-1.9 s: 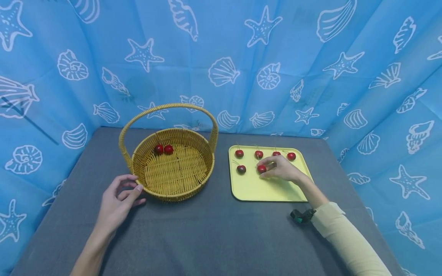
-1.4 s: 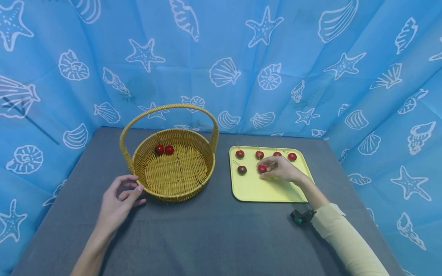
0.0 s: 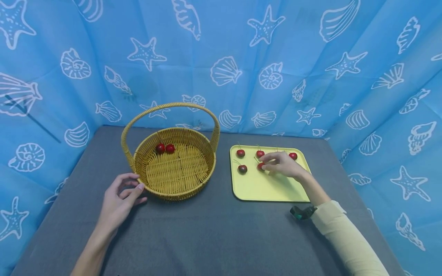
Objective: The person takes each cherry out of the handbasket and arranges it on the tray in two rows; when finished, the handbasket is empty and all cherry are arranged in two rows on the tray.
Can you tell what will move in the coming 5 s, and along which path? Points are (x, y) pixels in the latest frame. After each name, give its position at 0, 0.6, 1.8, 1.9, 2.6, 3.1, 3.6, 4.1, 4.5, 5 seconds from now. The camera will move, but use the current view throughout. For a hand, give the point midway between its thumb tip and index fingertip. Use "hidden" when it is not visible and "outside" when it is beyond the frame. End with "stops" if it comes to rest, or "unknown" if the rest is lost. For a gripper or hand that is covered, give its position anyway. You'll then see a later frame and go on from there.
right hand: (266, 165) (266, 170) (236, 155) (231, 155) (180, 148) (168, 139) (171, 148) (172, 149) (169, 147) (168, 150)

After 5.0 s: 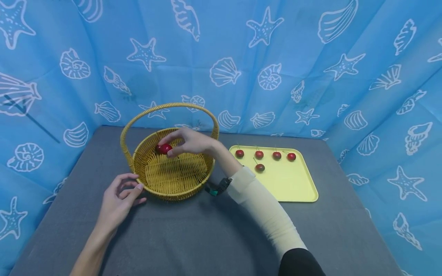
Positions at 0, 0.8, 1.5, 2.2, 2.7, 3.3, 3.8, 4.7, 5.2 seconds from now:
bright red cherry: (166, 149) (200, 156) (253, 147) (278, 158) (279, 167) stops
right hand: (168, 150) (200, 160) (254, 151) (280, 160) (281, 169) (281, 170) (284, 167) (258, 157) (223, 153)

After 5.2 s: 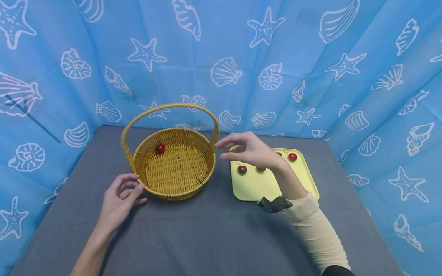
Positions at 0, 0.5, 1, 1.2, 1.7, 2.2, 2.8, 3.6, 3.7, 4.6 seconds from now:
dark red cherry: (160, 148) (160, 148) (160, 148) (160, 148) (160, 149) (163, 152) (160, 144) (175, 148) (181, 148) (267, 142)
right hand: (223, 153) (186, 148) (166, 142) (163, 143) (162, 149) (165, 152) (160, 147) (176, 150) (183, 150) (267, 146)

